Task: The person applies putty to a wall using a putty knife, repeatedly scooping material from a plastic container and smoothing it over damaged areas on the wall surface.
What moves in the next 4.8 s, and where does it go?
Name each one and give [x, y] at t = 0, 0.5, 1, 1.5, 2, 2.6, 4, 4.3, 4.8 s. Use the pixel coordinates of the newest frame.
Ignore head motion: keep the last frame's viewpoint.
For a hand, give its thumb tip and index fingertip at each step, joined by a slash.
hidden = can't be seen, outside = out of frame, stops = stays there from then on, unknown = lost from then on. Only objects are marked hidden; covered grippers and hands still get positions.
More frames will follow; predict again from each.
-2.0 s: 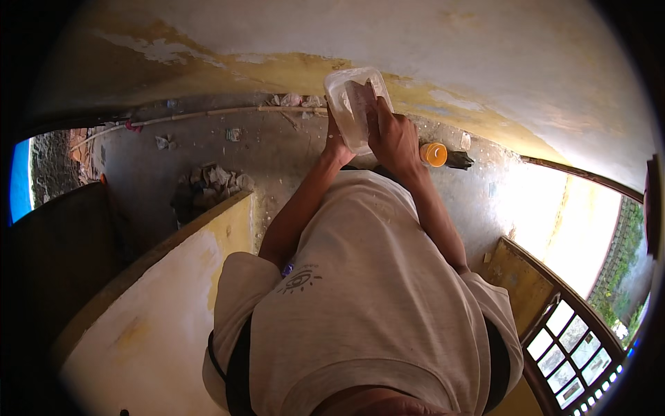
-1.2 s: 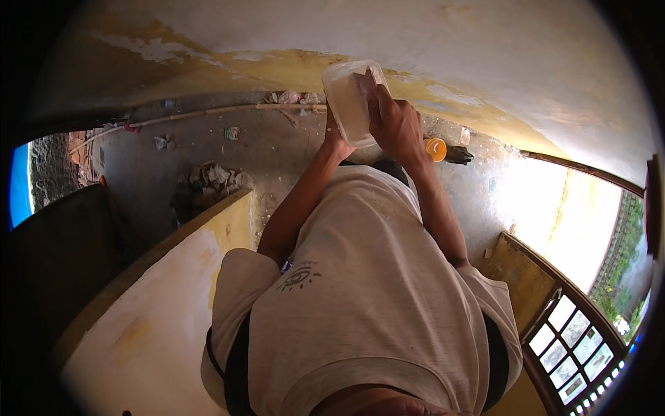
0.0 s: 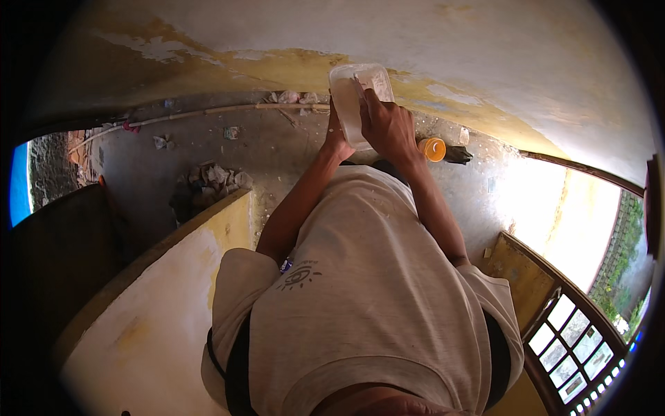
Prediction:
red putty scraper: [362, 92] [374, 92] [376, 93] [367, 97] [361, 95] [357, 95] [365, 92] [375, 86] [378, 84]
left hand: [339, 94]/[362, 87] [335, 90]/[363, 83] [328, 92]/[362, 85] [325, 94]/[358, 88] [330, 95]/[356, 86] [337, 94]/[360, 87] [339, 92]/[364, 87] [335, 87]/[363, 80] [339, 81]/[369, 74]
right hand: [365, 106]/[367, 100] [382, 94]/[385, 92] [382, 99]/[387, 100] [372, 109]/[375, 105] [367, 109]/[372, 103] [359, 115]/[361, 107] [374, 102]/[376, 93] [383, 92]/[386, 83] [387, 89]/[391, 86]

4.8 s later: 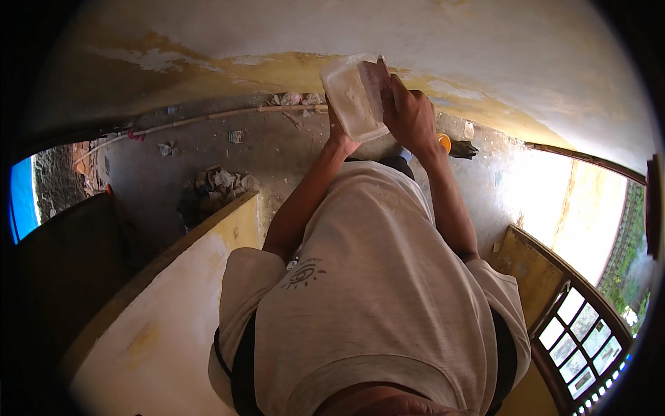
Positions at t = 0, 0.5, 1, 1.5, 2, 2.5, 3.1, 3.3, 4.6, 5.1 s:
red putty scraper: [375, 86] [360, 86] [363, 87] [363, 94] [347, 104] [350, 88] [343, 103] [355, 83] [342, 95] [363, 86]
left hand: [337, 84]/[367, 75] [336, 87]/[363, 77] [334, 89]/[363, 80] [328, 91]/[365, 83] [327, 88]/[364, 80] [322, 88]/[359, 78] [325, 87]/[360, 78] [324, 89]/[358, 81] [326, 86]/[355, 74] [330, 87]/[361, 80]
right hand: [385, 91]/[389, 87] [369, 97]/[373, 90] [371, 97]/[374, 92] [371, 110]/[373, 99] [359, 115]/[360, 103] [361, 106]/[363, 95] [356, 109]/[358, 100] [363, 93]/[366, 85] [354, 102]/[357, 93] [376, 95]/[377, 82]

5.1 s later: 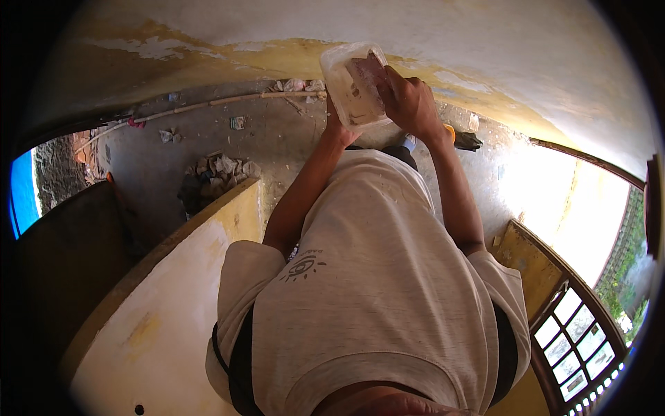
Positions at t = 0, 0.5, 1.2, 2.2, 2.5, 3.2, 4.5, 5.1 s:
clear plastic putty container: [354, 86] [357, 87] [358, 93] [358, 97] [363, 96] [354, 98] [359, 91] [350, 83]
red putty scraper: [369, 77] [367, 85] [363, 100] [374, 100] [356, 101] [370, 87] [390, 85] [444, 75]
left hand: [334, 77]/[367, 71] [334, 77]/[367, 70] [327, 85]/[364, 76] [331, 88]/[365, 79] [329, 89]/[365, 81] [336, 90]/[362, 81] [335, 78]/[370, 70] [324, 80]/[348, 70]
right hand: [382, 87]/[383, 73] [380, 95]/[382, 83] [376, 110]/[378, 98] [383, 110]/[388, 105] [367, 114]/[369, 101] [377, 94]/[381, 88] [400, 92]/[396, 74] [457, 96]/[453, 88]

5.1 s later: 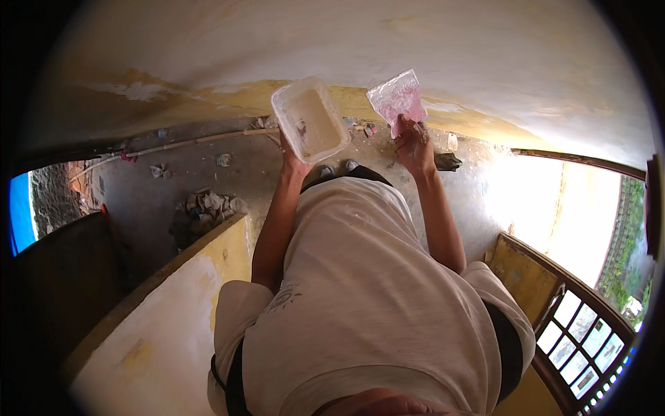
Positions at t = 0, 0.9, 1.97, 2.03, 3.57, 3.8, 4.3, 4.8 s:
clear plastic putty container: [311, 121] [304, 140] [297, 113] [298, 115] [305, 132] [307, 135] [303, 129] [313, 123]
red putty scraper: [398, 102] [386, 69] outside [532, 16] outside [365, 65] [405, 16] [345, 134]
left hand: [286, 120]/[308, 108] [281, 143]/[296, 128] [273, 112]/[293, 101] [274, 111]/[294, 100] [281, 139]/[296, 120] [283, 142]/[298, 123] [277, 135]/[294, 115] [286, 120]/[318, 107]
right hand: [413, 121]/[408, 114] [400, 80]/[393, 76] [529, 40]/[514, 20] [537, 53]/[524, 31] [493, 18]/outside [375, 67]/[362, 64] [434, 40]/[411, 25] [377, 143]/[365, 125]

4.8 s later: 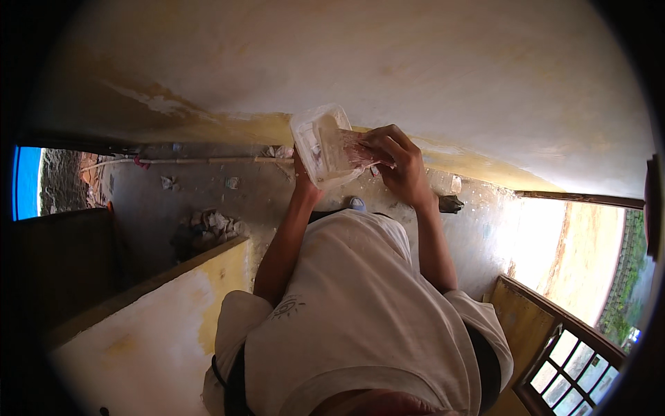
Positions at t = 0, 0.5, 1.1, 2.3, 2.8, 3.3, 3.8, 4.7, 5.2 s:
clear plastic putty container: [325, 146] [311, 141] [311, 146] [311, 132] [310, 122] [294, 124] [279, 131] [288, 133] [279, 134]
red putty scraper: [349, 150] [341, 129] [315, 140] [337, 140] [343, 125] hidden outside hidden [305, 33]
left hand: [300, 139]/[331, 131] [295, 131]/[321, 126] [293, 127]/[327, 130] [299, 120]/[330, 117] [316, 145]/[325, 108] [266, 111]/[296, 103] [255, 124]/[279, 112] [263, 121]/[290, 113] [253, 123]/[279, 114]
right hand: [379, 161]/[368, 142] [354, 138]/[353, 137] [327, 141]/[328, 131] [345, 165]/[345, 152] [350, 151]/[369, 120] unknown

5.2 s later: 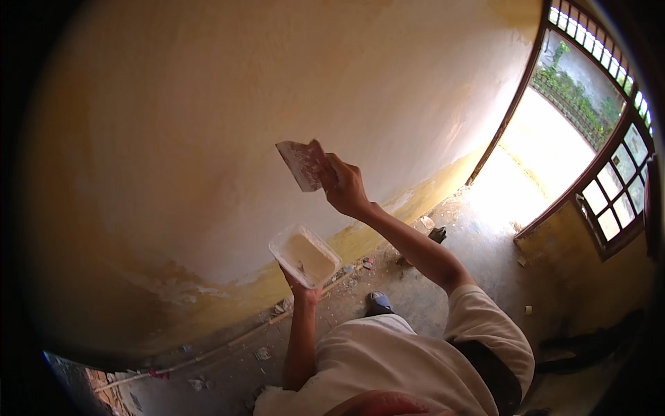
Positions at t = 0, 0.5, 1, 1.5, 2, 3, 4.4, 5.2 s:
clear plastic putty container: [304, 257] [304, 273] [313, 278] [326, 272] [326, 270] [326, 231] hidden [308, 258]
red putty scraper: [303, 164] [312, 261] [329, 258] [342, 255] [350, 250] outside outside [346, 62]
left hand: [281, 259]/[294, 244] [281, 278]/[301, 260] [284, 283]/[307, 262] [296, 271]/[322, 255] [297, 269]/[323, 253] [304, 230]/[317, 216] unknown
right hand: [322, 169]/[318, 157] [318, 251]/[320, 250] [340, 247]/[338, 249] [347, 250]/[348, 242] [360, 242]/[356, 239] [399, 5]/outside [402, 10]/outside [342, 85]/[338, 64]

